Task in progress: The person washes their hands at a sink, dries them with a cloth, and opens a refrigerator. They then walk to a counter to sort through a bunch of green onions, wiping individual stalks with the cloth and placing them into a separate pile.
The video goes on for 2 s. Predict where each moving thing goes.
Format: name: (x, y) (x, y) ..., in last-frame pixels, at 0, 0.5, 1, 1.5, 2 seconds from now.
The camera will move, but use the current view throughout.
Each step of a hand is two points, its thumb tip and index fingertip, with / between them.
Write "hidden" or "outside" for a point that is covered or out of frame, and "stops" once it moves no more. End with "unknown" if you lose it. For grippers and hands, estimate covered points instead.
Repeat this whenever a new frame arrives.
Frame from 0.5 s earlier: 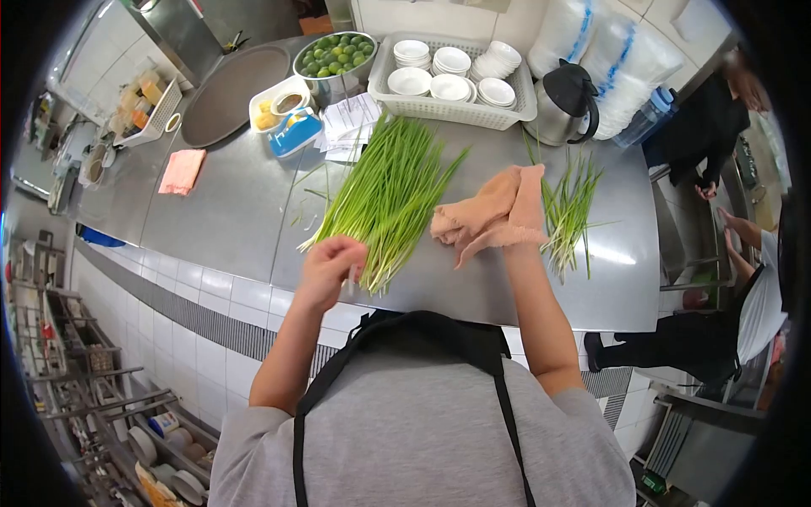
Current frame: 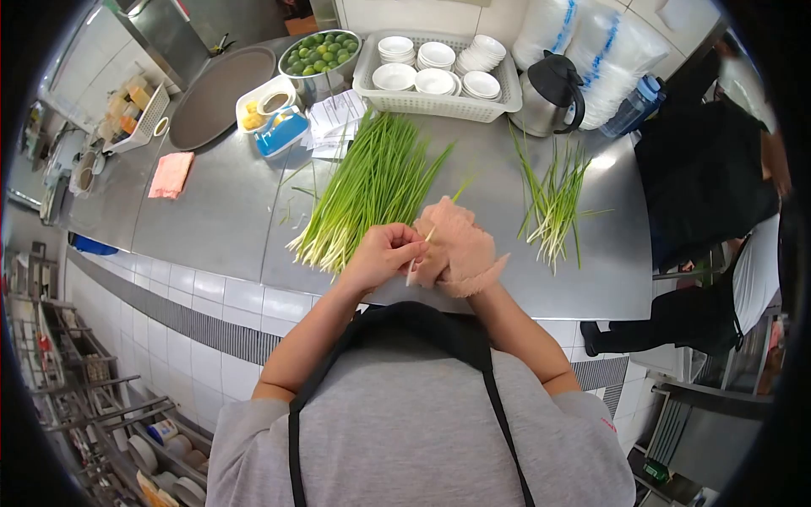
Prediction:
peach wiping cloth: (456, 247) (476, 215) (474, 210) (460, 228) (476, 227)
green onion stalk: (433, 229) (407, 231) (361, 218) (389, 221) (368, 195)
left hand: (424, 244)/(422, 248) (337, 282)/(331, 284) (352, 234)/(347, 243) (373, 231)/(379, 241) (367, 219)/(379, 229)
right hand: (421, 246)/(432, 224) (435, 231)/(465, 197) (458, 204)/(478, 194) (460, 252)/(459, 243) (460, 223)/(461, 219)

